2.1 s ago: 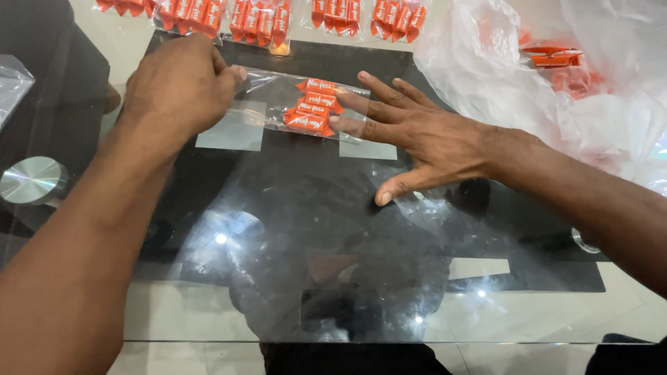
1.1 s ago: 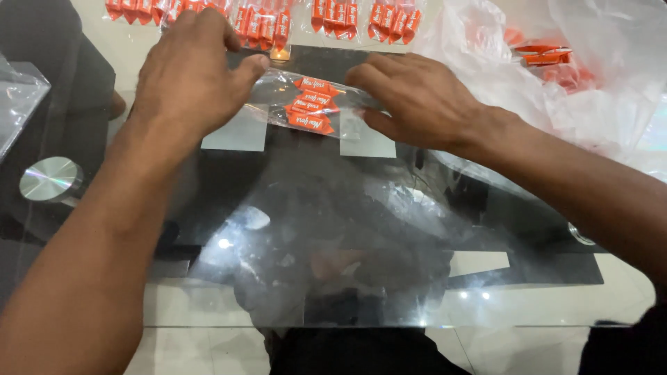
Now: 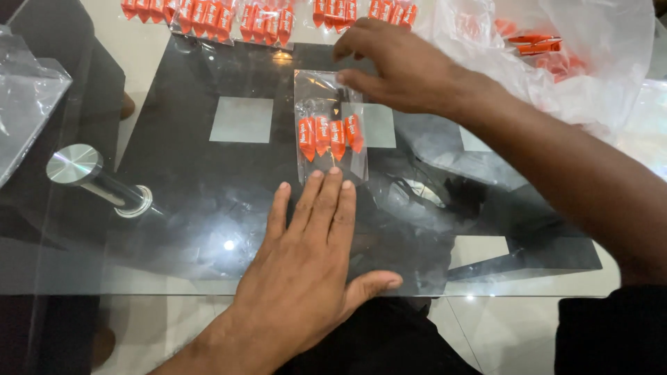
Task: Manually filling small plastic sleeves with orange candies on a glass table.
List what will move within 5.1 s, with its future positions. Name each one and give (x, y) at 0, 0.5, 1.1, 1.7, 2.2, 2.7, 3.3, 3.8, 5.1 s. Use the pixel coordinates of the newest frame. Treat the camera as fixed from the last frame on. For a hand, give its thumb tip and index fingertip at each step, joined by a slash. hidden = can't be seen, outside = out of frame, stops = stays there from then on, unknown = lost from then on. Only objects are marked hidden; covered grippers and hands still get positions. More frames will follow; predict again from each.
clear plastic sleeve with four orange candies: (329, 130) (323, 133) (322, 127) (327, 123) (324, 124) (323, 121) (326, 118) (317, 111) (325, 112)
left hand: (398, 281)/(348, 187) (396, 252)/(328, 160) (365, 238)/(326, 151) (365, 245)/(330, 148) (351, 249)/(324, 164) (352, 250)/(338, 162) (347, 260)/(344, 171) (364, 260)/(346, 151) (367, 253)/(343, 135)
right hand: (340, 77)/(340, 62) (328, 89)/(330, 65) (324, 102)/(323, 72) (352, 115)/(342, 84) (357, 131)/(340, 103) (354, 130)/(358, 121) (366, 116)/(375, 125) (355, 145)/(341, 143) (338, 179)/(347, 181)

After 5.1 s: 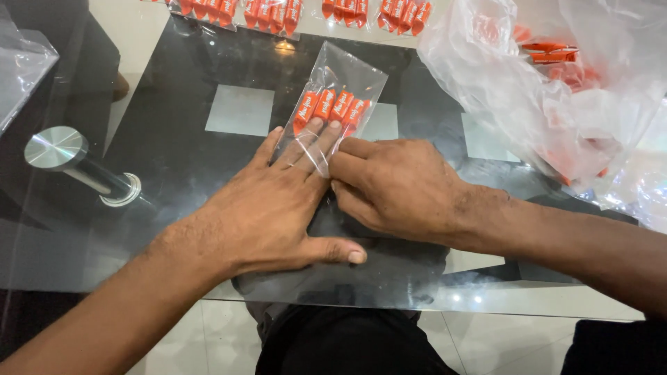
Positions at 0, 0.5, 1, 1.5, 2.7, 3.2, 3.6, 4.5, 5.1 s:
clear plastic sleeve with four orange candies: (331, 107) (332, 113) (346, 121) (345, 130) (349, 125) (348, 127) (352, 119) (357, 115) (359, 114)
left hand: (367, 259)/(349, 133) (365, 255)/(325, 146) (351, 261)/(342, 136) (349, 265)/(350, 152) (347, 257)/(364, 147) (340, 256)/(360, 163) (362, 257)/(359, 160) (367, 244)/(363, 138) (368, 242)/(359, 141)
right hand: (341, 180)/(350, 182) (337, 184)/(345, 182) (338, 190)/(346, 194) (366, 103)/(350, 58) (387, 143)/(353, 71) (388, 146)/(351, 81) (387, 148)/(351, 81) (392, 94)/(377, 69) (387, 102)/(368, 84)

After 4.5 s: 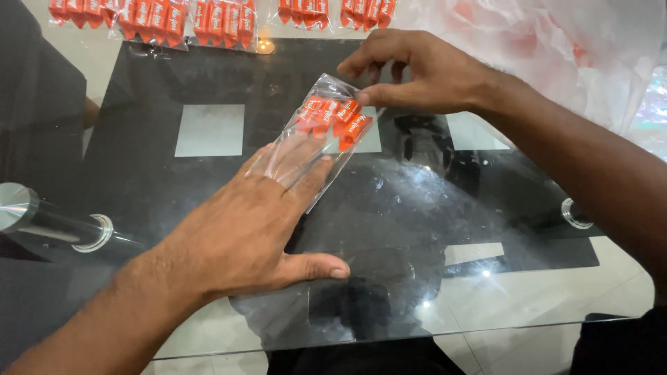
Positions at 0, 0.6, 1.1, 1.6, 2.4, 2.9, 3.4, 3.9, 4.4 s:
clear plastic sleeve with four orange candies: (322, 133) (324, 131) (328, 128) (331, 130) (334, 128) (334, 129) (317, 118) stops
left hand: (347, 273)/(331, 158) (348, 271)/(328, 160) (342, 245)/(328, 159) (351, 250)/(348, 132) (349, 243)/(336, 149) (341, 239)/(346, 146) (353, 224)/(345, 129) (346, 215)/(331, 138) (343, 229)/(336, 129)
right hand: (358, 104)/(340, 78) (354, 113)/(332, 95) (356, 113)/(332, 87) (355, 117)/(330, 90) (355, 121)/(324, 89) (354, 116)/(329, 84) (355, 112)/(327, 89) (354, 115)/(330, 92) (355, 117)/(330, 90)

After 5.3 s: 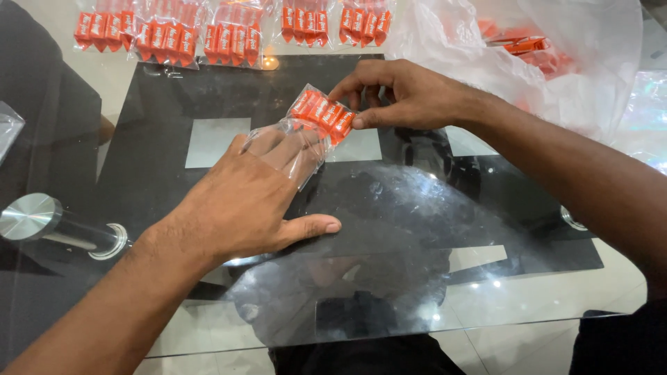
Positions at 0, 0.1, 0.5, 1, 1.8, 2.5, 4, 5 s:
clear plastic sleeve with four orange candies: (312, 126) (312, 127) (314, 125) (285, 123) (337, 38) (302, 35) (280, 83) (269, 104)
left hand: (336, 227)/(321, 147) (336, 226)/(326, 152) (338, 236)/(327, 159) (292, 158)/(285, 134) unknown
right hand: (354, 125)/(330, 102) (353, 126)/(330, 102) (353, 125)/(329, 101) (348, 149)/(316, 75) (313, 46)/(291, 29) (309, 52)/(314, 50) outside (295, 52)/(279, 48)

